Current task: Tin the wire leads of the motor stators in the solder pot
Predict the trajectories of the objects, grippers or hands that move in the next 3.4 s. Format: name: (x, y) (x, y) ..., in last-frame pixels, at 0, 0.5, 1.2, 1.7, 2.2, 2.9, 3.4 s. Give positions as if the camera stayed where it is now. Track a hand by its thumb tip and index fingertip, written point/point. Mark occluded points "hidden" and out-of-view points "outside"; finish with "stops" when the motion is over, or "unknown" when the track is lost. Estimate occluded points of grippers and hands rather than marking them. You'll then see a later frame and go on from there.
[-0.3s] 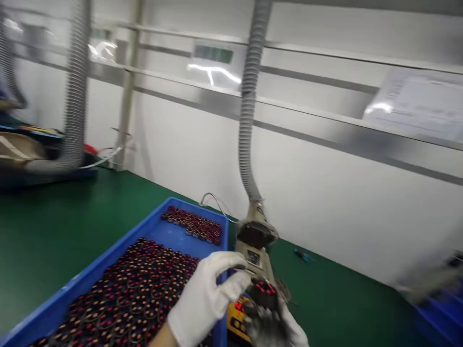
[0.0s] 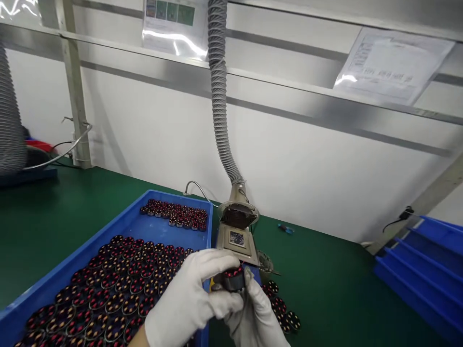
left hand: (230, 296)/(242, 268) (220, 262)/(226, 256) (216, 271)/(226, 270) (235, 306)/(250, 274) (217, 267)/(223, 270) (215, 284)/(225, 271) (234, 272)/(238, 253)
right hand: (246, 276)/(233, 266) (236, 278)/(226, 261) (235, 284)/(225, 264) (246, 270)/(229, 263) (239, 276)/(220, 269) (242, 285)/(228, 267) (223, 287)/(243, 282)

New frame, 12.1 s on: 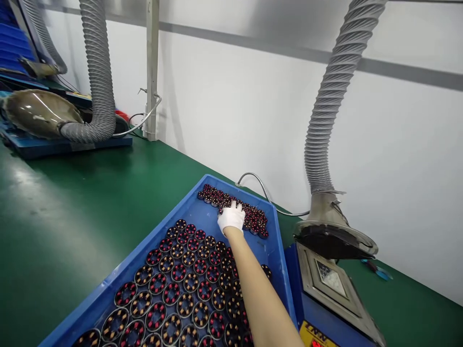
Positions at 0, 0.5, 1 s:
right hand: (218, 212)/(222, 206) outside/(317, 325) outside

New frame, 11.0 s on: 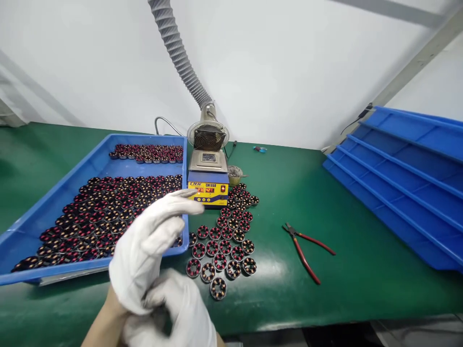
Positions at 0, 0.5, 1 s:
motor stator with red and copper windings: (218, 288) (208, 267) (226, 194)
left hand: (179, 215)/(191, 208) (195, 164)/(205, 149) (188, 162)/(188, 144)
right hand: (119, 319)/(133, 316) (191, 275)/(192, 260) (222, 181)/(225, 189)

